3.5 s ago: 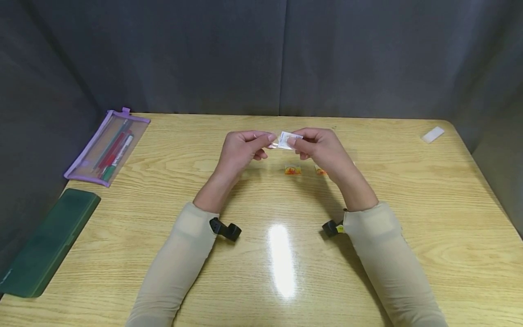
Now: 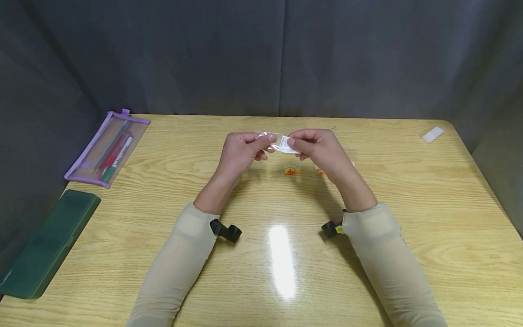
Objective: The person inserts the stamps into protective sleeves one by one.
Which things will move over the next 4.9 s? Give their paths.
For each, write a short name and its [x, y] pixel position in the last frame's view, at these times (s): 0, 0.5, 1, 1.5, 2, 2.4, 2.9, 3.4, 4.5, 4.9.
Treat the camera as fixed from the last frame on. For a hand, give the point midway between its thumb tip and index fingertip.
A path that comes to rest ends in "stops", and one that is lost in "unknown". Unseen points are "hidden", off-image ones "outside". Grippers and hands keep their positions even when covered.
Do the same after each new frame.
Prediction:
clear plastic stamp sleeve: [275, 143] [276, 144] [276, 146] [279, 147] [281, 141] [281, 144] [284, 139] stops
right hand: [288, 143] [289, 144] [289, 145] [287, 144] [292, 139] [289, 139] [298, 134] [295, 136] stops

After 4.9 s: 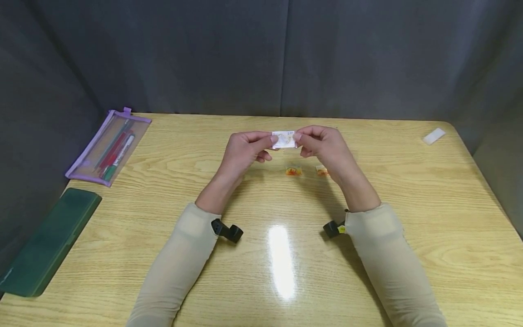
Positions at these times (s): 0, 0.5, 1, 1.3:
white printed stamp: [284, 139] [285, 142] [277, 143] [268, 141]
clear plastic stamp sleeve: [283, 139] [284, 142] [277, 143] [268, 141]
left hand: [276, 139] [275, 140] [268, 143] [259, 142]
right hand: [294, 138] [293, 140] [287, 143] [278, 141]

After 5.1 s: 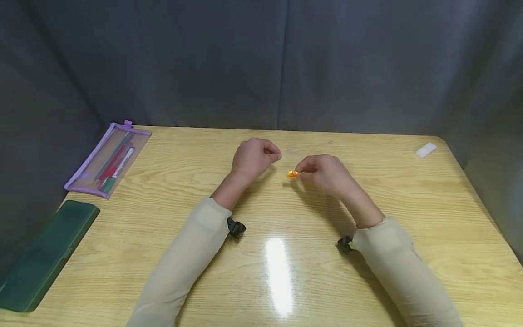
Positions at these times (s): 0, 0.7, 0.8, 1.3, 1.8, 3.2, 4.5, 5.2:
orange and yellow stamp: [293, 174] [302, 148] stops
clear plastic stamp sleeve: [288, 154] [279, 152] [279, 150] [280, 156] [279, 153] stops
right hand: [296, 174] [301, 150] [302, 152] [301, 152] stops

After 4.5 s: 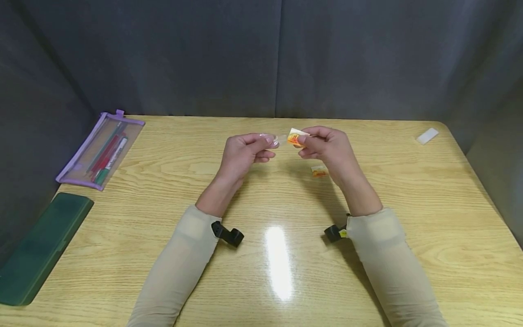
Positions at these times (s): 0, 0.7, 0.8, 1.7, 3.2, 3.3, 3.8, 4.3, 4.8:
right hand: [298, 139] [297, 138] [298, 138] [298, 139] [292, 148] [292, 147] [292, 147] [292, 146] [295, 140]

